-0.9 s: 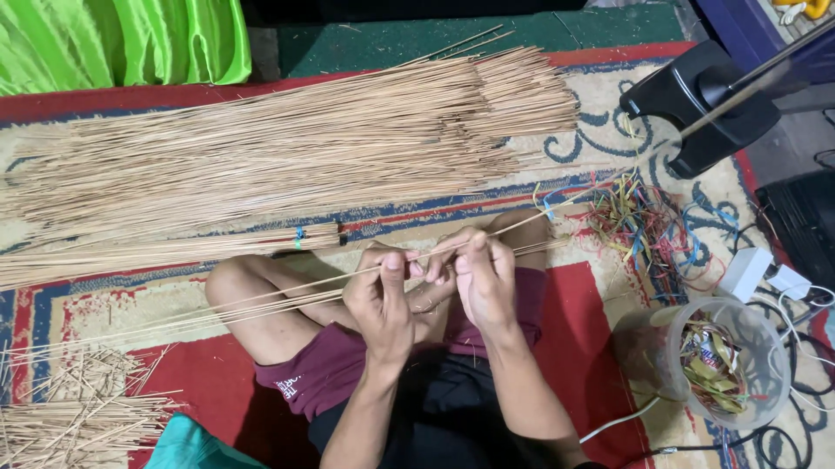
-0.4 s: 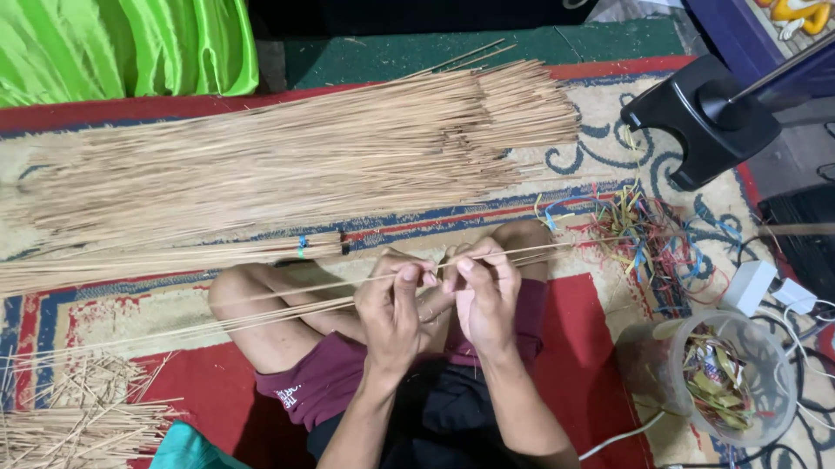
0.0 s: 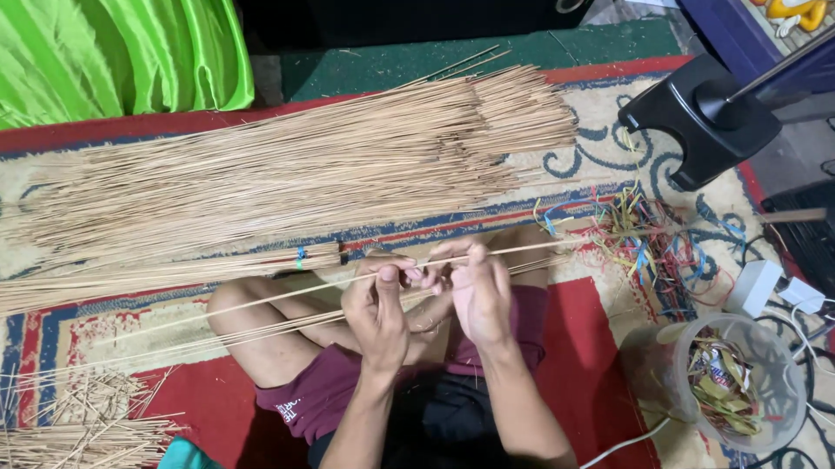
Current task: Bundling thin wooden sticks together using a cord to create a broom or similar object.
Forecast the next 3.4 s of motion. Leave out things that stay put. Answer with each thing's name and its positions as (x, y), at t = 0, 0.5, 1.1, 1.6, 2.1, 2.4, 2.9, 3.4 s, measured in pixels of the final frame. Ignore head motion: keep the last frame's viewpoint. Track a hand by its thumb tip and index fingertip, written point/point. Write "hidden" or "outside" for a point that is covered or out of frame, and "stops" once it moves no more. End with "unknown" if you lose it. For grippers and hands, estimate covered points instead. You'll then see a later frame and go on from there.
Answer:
long thin wooden stick: (450, 261) (448, 261) (454, 263) (460, 265) (452, 265) (462, 267) (466, 263) (474, 266)
left hand: (385, 261)/(414, 263) (382, 263)/(410, 265) (401, 270)/(427, 271) (412, 272)/(439, 285) (402, 264)/(431, 267) (420, 270)/(446, 276) (416, 285)/(440, 280) (419, 286)/(440, 285)
right hand: (478, 247)/(432, 250) (447, 265)/(441, 258) (458, 259)/(454, 257) (467, 243)/(446, 256) (457, 254)/(442, 259) (487, 242)/(450, 265) (465, 244)/(467, 266) (467, 254)/(461, 263)

